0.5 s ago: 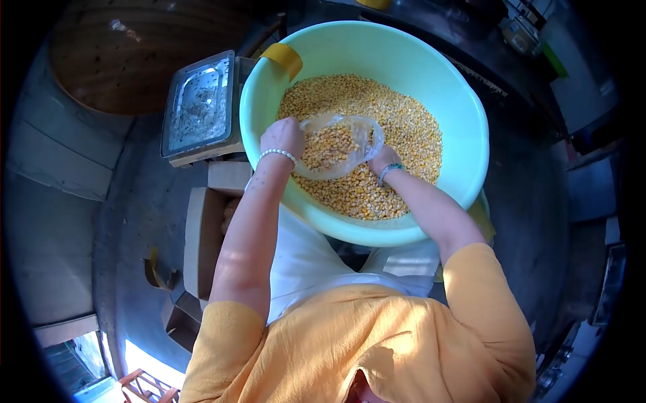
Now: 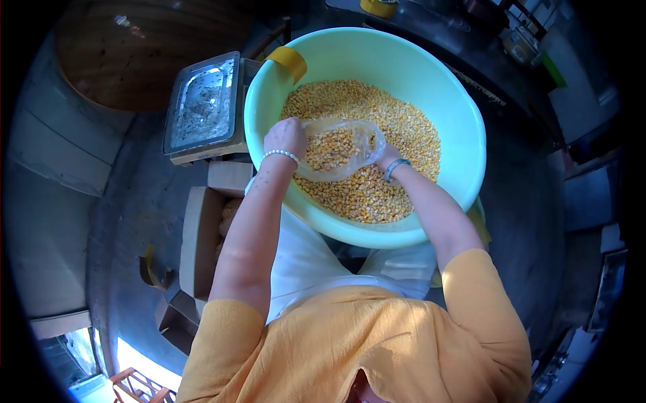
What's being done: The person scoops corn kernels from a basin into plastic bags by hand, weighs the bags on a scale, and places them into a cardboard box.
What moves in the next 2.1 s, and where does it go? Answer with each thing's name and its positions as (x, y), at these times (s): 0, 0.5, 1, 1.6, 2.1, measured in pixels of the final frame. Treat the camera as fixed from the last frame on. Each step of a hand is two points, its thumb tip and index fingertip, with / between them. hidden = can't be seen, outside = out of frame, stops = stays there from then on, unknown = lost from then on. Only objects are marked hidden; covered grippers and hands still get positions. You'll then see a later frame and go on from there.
right hand: (367, 150)/(373, 153) (334, 131)/(341, 140) (318, 125)/(322, 126) (346, 141)/(337, 137) (368, 152)/(371, 146)

